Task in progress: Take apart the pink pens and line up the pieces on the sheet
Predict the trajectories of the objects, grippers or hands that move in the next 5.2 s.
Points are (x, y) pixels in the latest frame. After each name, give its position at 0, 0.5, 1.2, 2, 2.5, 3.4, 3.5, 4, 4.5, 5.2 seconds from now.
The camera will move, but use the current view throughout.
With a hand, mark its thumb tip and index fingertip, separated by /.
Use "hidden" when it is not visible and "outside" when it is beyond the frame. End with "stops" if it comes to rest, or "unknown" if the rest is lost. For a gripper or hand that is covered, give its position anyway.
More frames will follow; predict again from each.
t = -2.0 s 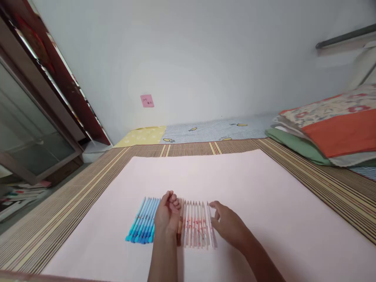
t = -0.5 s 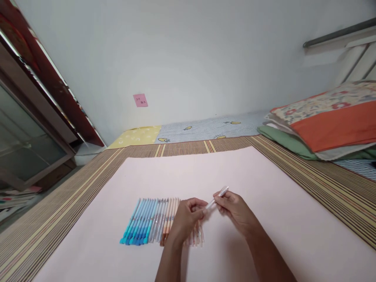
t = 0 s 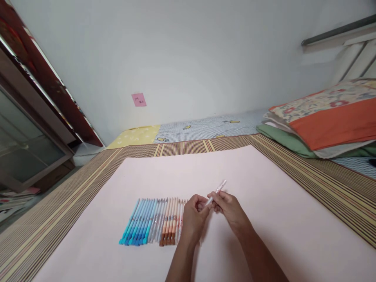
pink pen: (214, 195) (217, 196) (216, 195) (215, 192) (217, 193) (217, 193) (217, 192) (217, 191) (224, 188) (238, 184)
left hand: (214, 203)/(209, 204) (210, 199)/(214, 210) (213, 200)/(212, 208) (212, 198)/(209, 206) (215, 201)/(209, 205) (210, 197)/(216, 211) (210, 196)/(217, 212) (215, 202)/(210, 206) (215, 202)/(215, 210) (217, 206)/(214, 209)
right hand: (211, 191)/(209, 198) (214, 192)/(208, 196) (214, 193)/(208, 196) (213, 194)/(211, 194) (214, 193)/(210, 194) (216, 192)/(210, 192) (216, 192)/(211, 192) (217, 191)/(211, 190) (223, 187)/(219, 184) (237, 183)/(235, 180)

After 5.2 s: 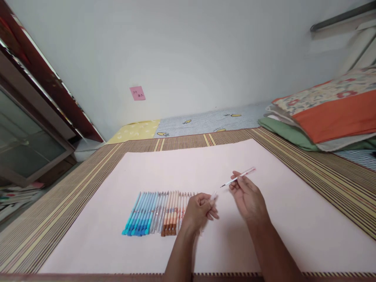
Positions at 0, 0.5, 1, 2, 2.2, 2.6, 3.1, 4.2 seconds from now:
pink pen: (239, 177) (215, 185) (241, 178) (210, 187) (209, 187) (206, 187) (213, 192) (209, 189)
left hand: (217, 198)/(214, 201) (212, 195)/(209, 197) (211, 195)/(207, 196) (209, 192)/(204, 193) (210, 193)/(206, 193) (208, 192)/(204, 192) (215, 200)/(211, 200) (202, 188)/(200, 189)
right hand: (237, 176)/(235, 173) (213, 185)/(209, 185) (232, 177)/(231, 176) (205, 189)/(212, 201) (205, 191)/(213, 203) (202, 190)/(207, 204) (207, 191)/(207, 192) (205, 186)/(206, 186)

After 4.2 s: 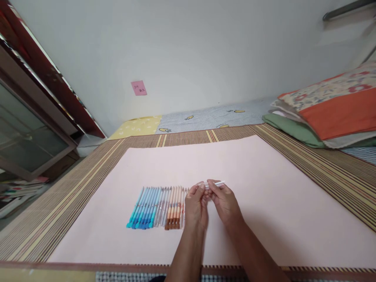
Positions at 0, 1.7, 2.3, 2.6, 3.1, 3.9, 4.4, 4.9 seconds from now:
pink pen: (213, 185) hidden (231, 150) stops
left hand: (206, 184)/(204, 184) (228, 196)/(225, 196) (226, 193)/(224, 197) (225, 193)/(224, 198) stops

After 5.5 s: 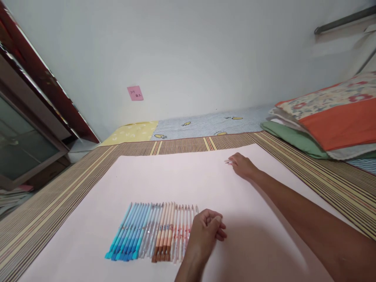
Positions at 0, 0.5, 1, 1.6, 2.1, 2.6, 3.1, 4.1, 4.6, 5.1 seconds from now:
pink pen: (197, 210) (197, 210) (197, 210) (197, 210) (197, 210) (197, 210) (197, 210) (205, 218) (226, 275) outside
left hand: (223, 214)/(222, 219) (223, 214)/(221, 218) (223, 214)/(222, 219) (223, 214)/(222, 219) (194, 205)/(203, 210) unknown
right hand: (234, 163)/(229, 160) (244, 162)/(238, 157) (245, 162)/(241, 158) (238, 162)/(235, 159) (244, 165)/(241, 166) (242, 166)/(239, 167) (220, 195)/(219, 197) (217, 228)/(215, 228) (240, 280)/(236, 275) outside

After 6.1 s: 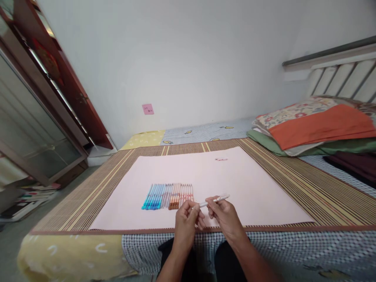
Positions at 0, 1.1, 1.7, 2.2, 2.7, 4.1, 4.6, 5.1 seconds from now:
pink pen: (212, 201) (211, 200) (213, 201) (231, 194) (223, 198) (223, 198) (221, 200) (221, 202)
left hand: (199, 203)/(200, 210) (192, 197)/(205, 210) (199, 201)/(205, 217) (201, 204)/(205, 216) (201, 206)/(201, 213) (202, 205)/(202, 203) stops
right hand: (207, 198)/(207, 204) (210, 198)/(207, 200) (211, 201)/(211, 197) (228, 190)/(227, 191) (214, 198)/(211, 198) (216, 195)/(213, 196) (213, 198)/(211, 198) (213, 200)/(210, 200)

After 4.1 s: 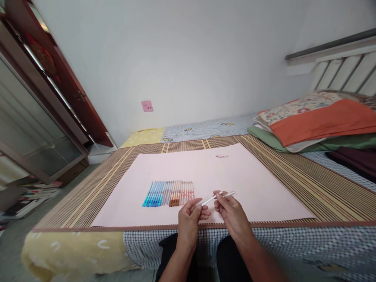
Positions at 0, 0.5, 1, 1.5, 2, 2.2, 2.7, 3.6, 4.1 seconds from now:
pink pen: (224, 196) (222, 198) (221, 200) (218, 200) (214, 201) (213, 201) (213, 204) stops
left hand: (203, 202)/(202, 200) (204, 203)/(201, 199) (206, 203)/(203, 200) (210, 204)/(207, 200) (204, 202)/(202, 199) (205, 204)/(205, 200) (208, 205)/(209, 205) (212, 206)/(210, 212) (214, 207)/(210, 216)
right hand: (217, 193)/(214, 193) (214, 195)/(211, 195) (214, 197)/(211, 197) (213, 197)/(209, 197) (213, 198)/(207, 207) (212, 199)/(210, 213) (210, 201)/(203, 201) (209, 202)/(204, 204) (210, 205)/(203, 206)

